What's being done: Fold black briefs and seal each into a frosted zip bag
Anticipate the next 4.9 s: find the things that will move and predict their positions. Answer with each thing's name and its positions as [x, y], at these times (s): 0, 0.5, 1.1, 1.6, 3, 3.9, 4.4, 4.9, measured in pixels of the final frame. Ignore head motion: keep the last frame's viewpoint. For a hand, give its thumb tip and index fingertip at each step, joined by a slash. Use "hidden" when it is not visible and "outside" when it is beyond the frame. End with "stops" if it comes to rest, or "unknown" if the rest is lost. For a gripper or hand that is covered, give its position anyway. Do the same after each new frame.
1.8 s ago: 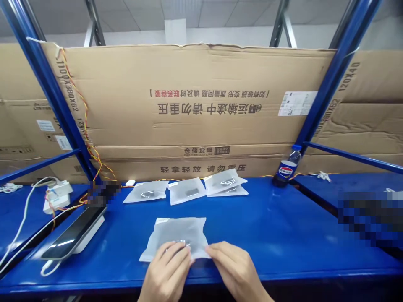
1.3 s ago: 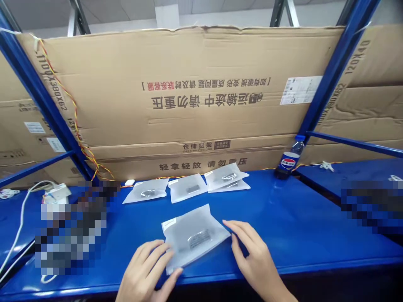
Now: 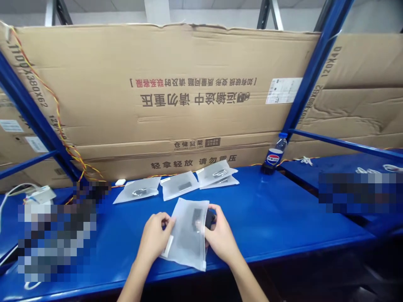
frosted zip bag: [187, 232] [164, 221] [124, 229] stops
black briefs: [207, 220] [208, 224] [225, 222] [201, 221] [205, 243] [204, 240] [204, 239] [205, 244]
left hand: [172, 217]/[169, 229] [143, 215]/[143, 213] [207, 230]/[212, 216] [167, 220]/[167, 216] [168, 258]/[174, 256] [194, 197]/[191, 197] [188, 209]/[187, 209] [155, 276]/[162, 265]
right hand: [198, 221]/[202, 210] [202, 237]/[200, 227] [236, 211]/[242, 203] [237, 204]/[238, 203] [264, 246]/[261, 252] [225, 194]/[226, 193] [239, 204]/[237, 204] [265, 250]/[255, 249]

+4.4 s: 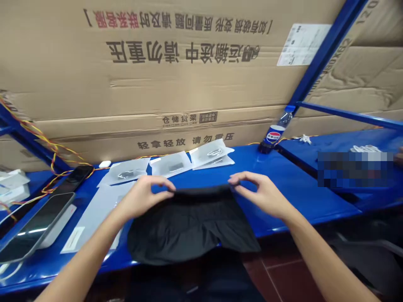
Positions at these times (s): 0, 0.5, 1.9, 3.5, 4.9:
frosted zip bag: [98, 216] [98, 216] [98, 216] [150, 220] [167, 207]
black briefs: [192, 223] [193, 228] [193, 204] [219, 228] [170, 223]
left hand: [175, 194]/[174, 194] [139, 264]/[147, 252] [166, 226]/[175, 222] [134, 250]/[164, 235] [150, 230]/[171, 214]
right hand: [232, 186]/[230, 186] [256, 230]/[245, 229] [216, 195]/[224, 198] [214, 231]/[211, 206] [168, 218]/[160, 207]

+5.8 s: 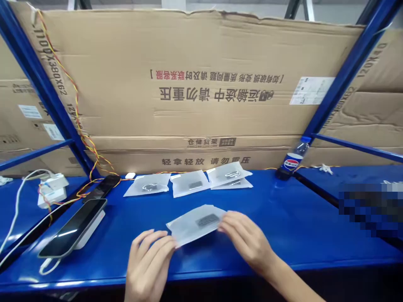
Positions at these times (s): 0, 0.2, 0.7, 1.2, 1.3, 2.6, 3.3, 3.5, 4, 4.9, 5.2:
frosted zip bag: [196, 225] [195, 222] [152, 168] [156, 175] stops
frosted zip bag: [190, 183] [190, 183] [190, 183] [185, 181] [185, 182] [193, 226] [204, 226] [202, 225] [200, 226] [194, 226] [198, 225]
left hand: [170, 247]/[178, 247] [163, 242]/[171, 242] [152, 227]/[150, 220] [163, 227]/[162, 223] [164, 226]/[163, 224] [206, 246]/[213, 245] [205, 248]/[199, 255] [205, 240]/[201, 250] [213, 250]/[205, 258] [201, 258]/[206, 263] [197, 265]/[203, 270]
right hand: [223, 231]/[216, 230] [231, 223]/[224, 220] [166, 175]/[155, 166] [194, 190]/[189, 187] [196, 188]/[190, 186] [228, 243]/[215, 233] [240, 232]/[235, 222] [231, 243]/[226, 242] [220, 223]/[221, 231] [214, 218]/[218, 217] [220, 214]/[221, 210]

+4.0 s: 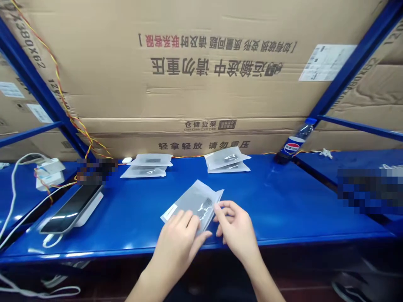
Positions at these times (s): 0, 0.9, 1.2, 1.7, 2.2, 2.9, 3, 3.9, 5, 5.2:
frosted zip bag: [192, 206] [187, 207] [191, 206] [193, 200] [195, 210] [158, 210] [157, 209] [136, 200] stops
black briefs: hidden hidden hidden hidden hidden [206, 204] [206, 204] [215, 201] [215, 218] [214, 222]
left hand: [205, 228]/[197, 234] [193, 234]/[198, 238] [189, 240]/[195, 244] [197, 214]/[195, 224] [211, 219]/[209, 228] [138, 203]/[137, 197] [136, 202]/[135, 197] [195, 209]/[199, 193] [191, 226]/[190, 232] [198, 205]/[199, 206]
right hand: [212, 203]/[214, 210] [207, 199]/[212, 198] [213, 195]/[215, 192] [215, 200]/[215, 193] [198, 199]/[202, 207] [215, 203]/[221, 200] [206, 209]/[218, 193] [235, 200]/[233, 196] [264, 216]/[259, 215] [243, 205]/[239, 204]

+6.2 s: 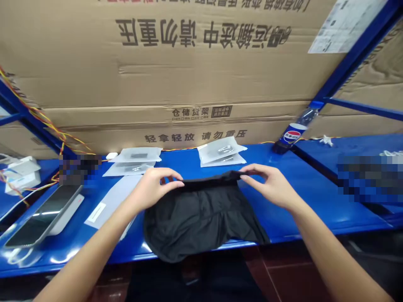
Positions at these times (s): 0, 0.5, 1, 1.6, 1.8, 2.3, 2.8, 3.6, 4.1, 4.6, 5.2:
frosted zip bag: [113, 201] [113, 201] [113, 201] [113, 201] [113, 201] [113, 201] [113, 201] [158, 213] [185, 213] [165, 210] [170, 214]
black briefs: [201, 216] [205, 225] [200, 205] [222, 201] [200, 203] [208, 203] [185, 203] [234, 232] [190, 261] hidden hidden
left hand: [185, 184]/[182, 185] [155, 259]/[170, 250] [163, 195]/[160, 190] [166, 224]/[172, 223] [168, 226]/[174, 227] [171, 230]/[180, 218] [145, 211]/[151, 205] [152, 234]/[177, 219] [174, 248]/[203, 207] [167, 225]/[198, 209] [147, 240]/[158, 233]
right hand: [240, 177]/[238, 176] [270, 244]/[252, 237] [251, 198]/[250, 194] [261, 179]/[268, 174] [215, 198]/[219, 193] [235, 196]/[242, 202] [170, 212]/[170, 208] [235, 237]/[226, 212] [196, 245]/[181, 232] [182, 206]/[172, 199] [190, 235]/[190, 237]

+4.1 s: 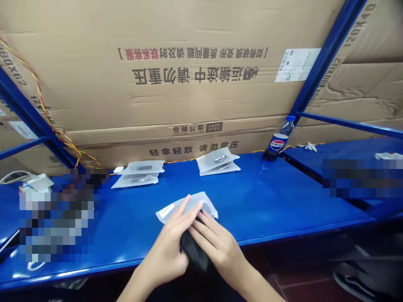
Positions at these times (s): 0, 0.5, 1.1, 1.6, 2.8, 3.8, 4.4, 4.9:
frosted zip bag: [188, 208] [172, 206] [175, 211] [168, 215] [172, 167] [178, 167] stops
frosted zip bag with black briefs: [217, 159] [217, 159] [217, 159] [217, 159] [217, 159] [185, 214] [180, 212] [191, 213]
left hand: [179, 244]/[203, 204] [173, 223]/[198, 205] [156, 236]/[165, 231] [149, 241]/[159, 241] [150, 220]/[153, 217] [172, 234]/[184, 224] [186, 229]/[193, 225] [187, 235]/[182, 239]
right hand: [199, 238]/[186, 224] [185, 210]/[176, 204] [193, 229]/[193, 232] [182, 226]/[184, 230] [182, 175]/[177, 168] [215, 226]/[204, 220] [219, 224]/[209, 225] [224, 208]/[222, 205]

